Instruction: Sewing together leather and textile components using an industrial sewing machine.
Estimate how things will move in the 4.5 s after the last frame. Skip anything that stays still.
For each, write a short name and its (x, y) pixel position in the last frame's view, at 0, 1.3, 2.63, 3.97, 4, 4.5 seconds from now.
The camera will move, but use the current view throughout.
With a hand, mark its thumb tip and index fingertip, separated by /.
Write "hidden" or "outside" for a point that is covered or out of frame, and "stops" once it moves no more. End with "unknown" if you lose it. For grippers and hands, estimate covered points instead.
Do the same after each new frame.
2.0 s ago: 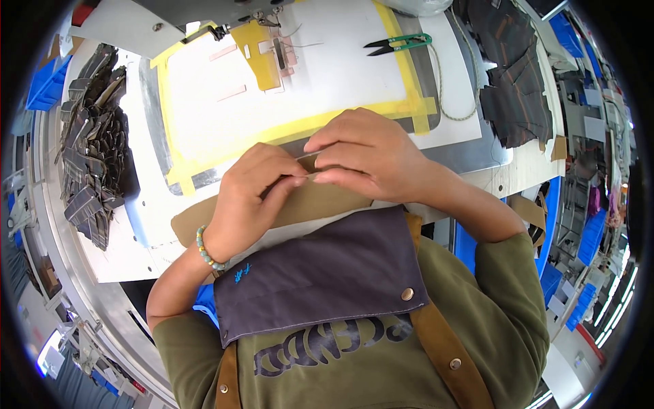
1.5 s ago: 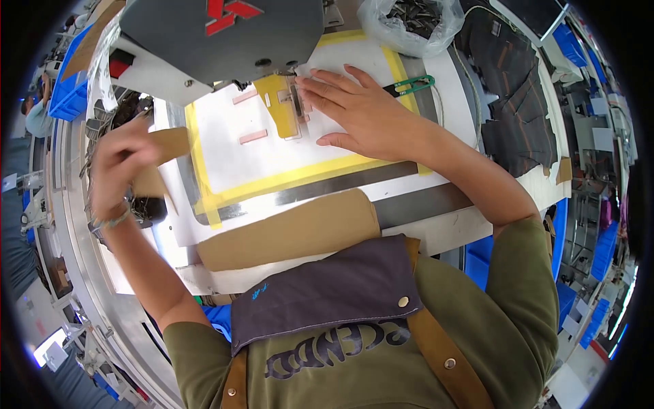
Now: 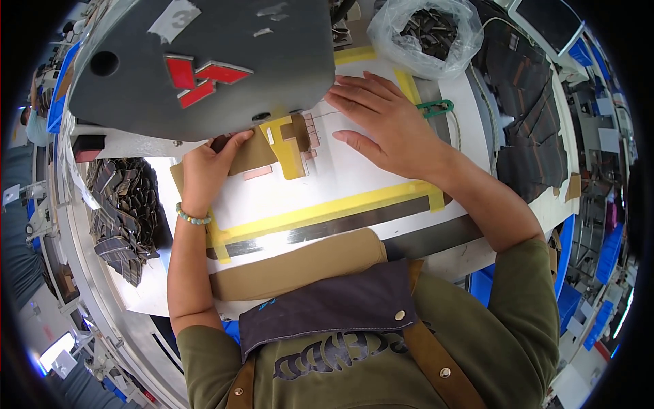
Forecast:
tan fabric strip: (237, 158) (224, 162) (229, 152) (229, 152) (229, 152) (227, 160)
split plaid fabric strip: hidden hidden (187, 250) (213, 220) (212, 219) (216, 222)
left hand: (238, 138)/(237, 133) (248, 198)/(237, 153) (172, 244)/(165, 245) (207, 199)/(194, 174) stops
right hand: (338, 141)/(330, 100) (335, 174)/(309, 145) (305, 227)/(270, 197) (330, 160)/(321, 138) (329, 161)/(317, 139) (331, 168)/(306, 143)

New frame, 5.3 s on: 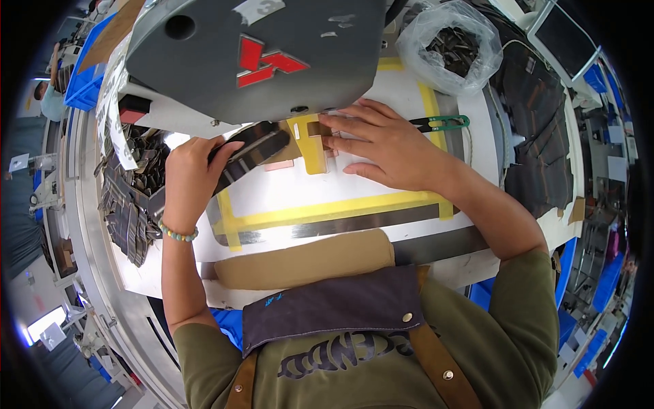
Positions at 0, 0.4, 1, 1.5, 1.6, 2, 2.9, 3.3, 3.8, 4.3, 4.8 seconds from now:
split plaid fabric strip: (225, 167) (257, 151) stops
left hand: (234, 145)/(219, 148) (265, 134)/(258, 125) (286, 184)/(280, 139) (289, 188)/(283, 143) (292, 188)/(287, 143) (285, 180)/(280, 144) (282, 182)/(280, 144) (281, 184)/(280, 147) (281, 182)/(280, 140) (286, 184)/(283, 139) (287, 184)/(283, 138)
right hand: (347, 170)/(326, 140) (348, 166)/(332, 141) (346, 169)/(331, 145) (345, 168)/(331, 139) (346, 168)/(332, 141) (346, 166)/(332, 139) (350, 169)/(336, 141) (350, 170)/(336, 143) (355, 163)/(341, 133) (350, 168)/(335, 139) (351, 169)/(335, 140)

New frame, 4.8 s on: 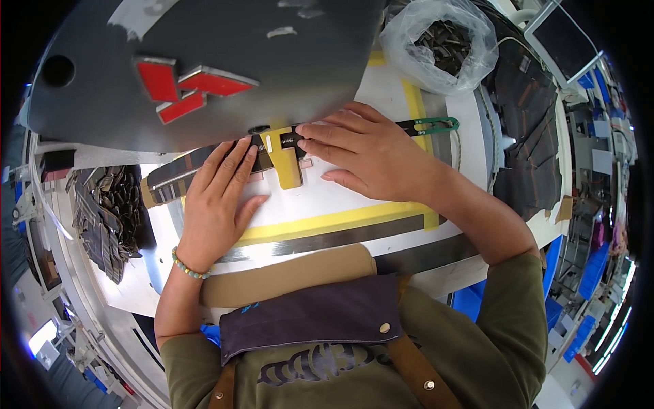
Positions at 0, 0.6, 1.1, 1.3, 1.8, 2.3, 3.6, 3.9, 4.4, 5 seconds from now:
small striped fabric loop: hidden hidden hidden hidden hidden hidden hidden hidden (326, 165) (281, 172)
left hand: (258, 197)/(251, 148) (259, 197)/(256, 154) (257, 197)/(256, 156) (256, 197)/(255, 157) (258, 197)/(254, 159) (257, 197)/(254, 158) (255, 190)/(251, 155) (255, 189)/(252, 155) (315, 199)/(327, 175) (283, 188)/(292, 172)
right hand: (327, 180)/(309, 148) (331, 180)/(312, 151) (331, 182)/(311, 149) (331, 182)/(311, 148) (330, 184)/(310, 149) (331, 183)/(311, 150) (452, 49)/(445, 38) (460, 49)/(453, 39) (346, 171)/(339, 167) (450, 86)/(449, 81)

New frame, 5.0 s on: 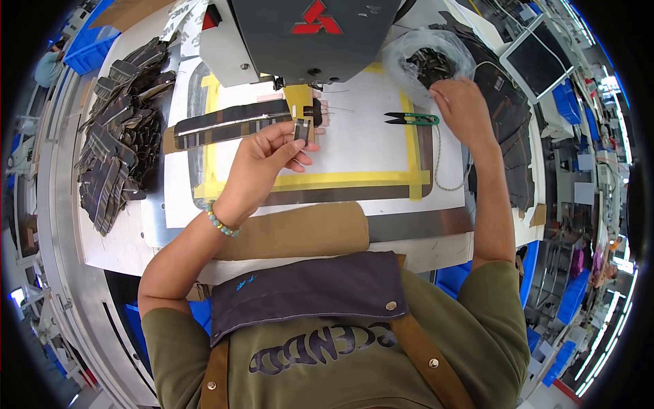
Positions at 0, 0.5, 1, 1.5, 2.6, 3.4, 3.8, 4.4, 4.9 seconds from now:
small striped fabric loop: (301, 131) (319, 140) (315, 137) (320, 140) (307, 110) (308, 109) (305, 109) (314, 109) (319, 103)
left hand: (302, 142)/(310, 134) (309, 147)/(310, 151) (312, 149)/(308, 155) (308, 145)/(312, 155) (293, 144)/(297, 117) (298, 155)/(307, 115) (300, 153)/(306, 114) (296, 154)/(304, 115) (302, 133)/(306, 99)
right hand: (434, 92)/(434, 89) (334, 147)/(325, 120) (319, 143)/(317, 148) (319, 141)/(318, 146) (315, 112)/(322, 122) (335, 136)/(319, 121) (337, 138)/(320, 120) (341, 124)/(335, 99) (346, 110)/(339, 88)

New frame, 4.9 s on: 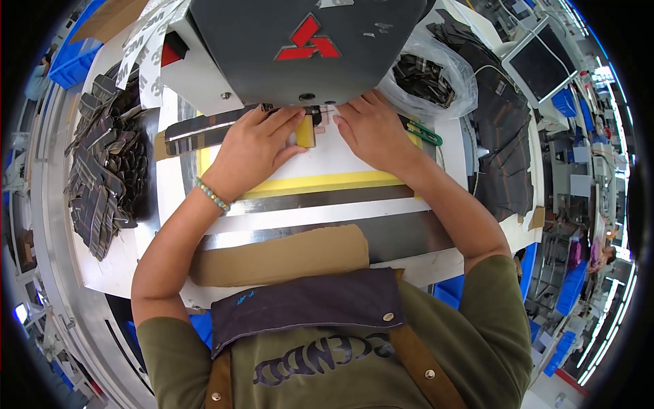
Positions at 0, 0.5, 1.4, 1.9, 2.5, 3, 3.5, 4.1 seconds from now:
wide dark fabric strip with orange stripes: hidden hidden (491, 193) (480, 184) (488, 162) (388, 126) stops
left hand: (295, 151)/(298, 114) (292, 147)/(298, 112) (276, 160)/(292, 125) (334, 207)/(360, 177) (313, 182)/(324, 163) (298, 160)/(304, 144) (310, 172)/(317, 132) (310, 171)/(312, 133)
right hand: (341, 124)/(333, 100) (345, 132)/(341, 104) (485, 183)/(491, 178) (471, 158)/(475, 155) (466, 143)/(457, 138) (343, 108)/(339, 104) (339, 109)/(336, 105) (346, 147)/(326, 146)

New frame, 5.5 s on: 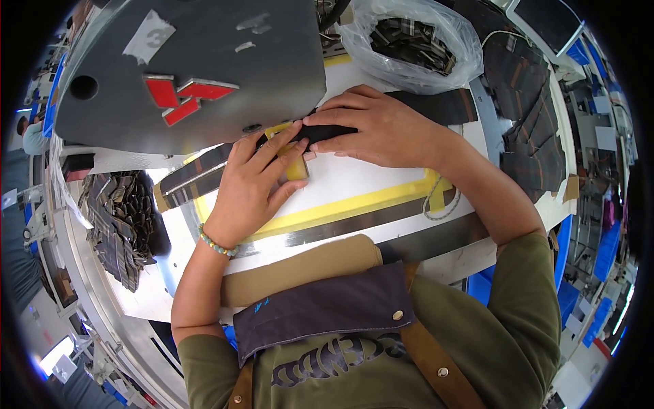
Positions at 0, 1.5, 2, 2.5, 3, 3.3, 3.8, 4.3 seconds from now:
wide dark fabric strip with orange stripes: (390, 113) (390, 113) (388, 112) (386, 111) (390, 103) (389, 87) (395, 88) (387, 106)
left hand: (300, 187)/(301, 144) (301, 185)/(295, 137) (283, 175)/(280, 142) (272, 164)/(281, 140) (261, 157)/(278, 128) (250, 146)/(268, 117) (244, 121)/(240, 121) (265, 139)/(261, 131)
right hand: (343, 147)/(318, 151) (345, 141)/(320, 144) (343, 141)/(317, 147) (346, 138)/(316, 144) (341, 127)/(315, 132) (334, 112)/(309, 114) (333, 104)/(315, 100) (329, 169)/(300, 151)

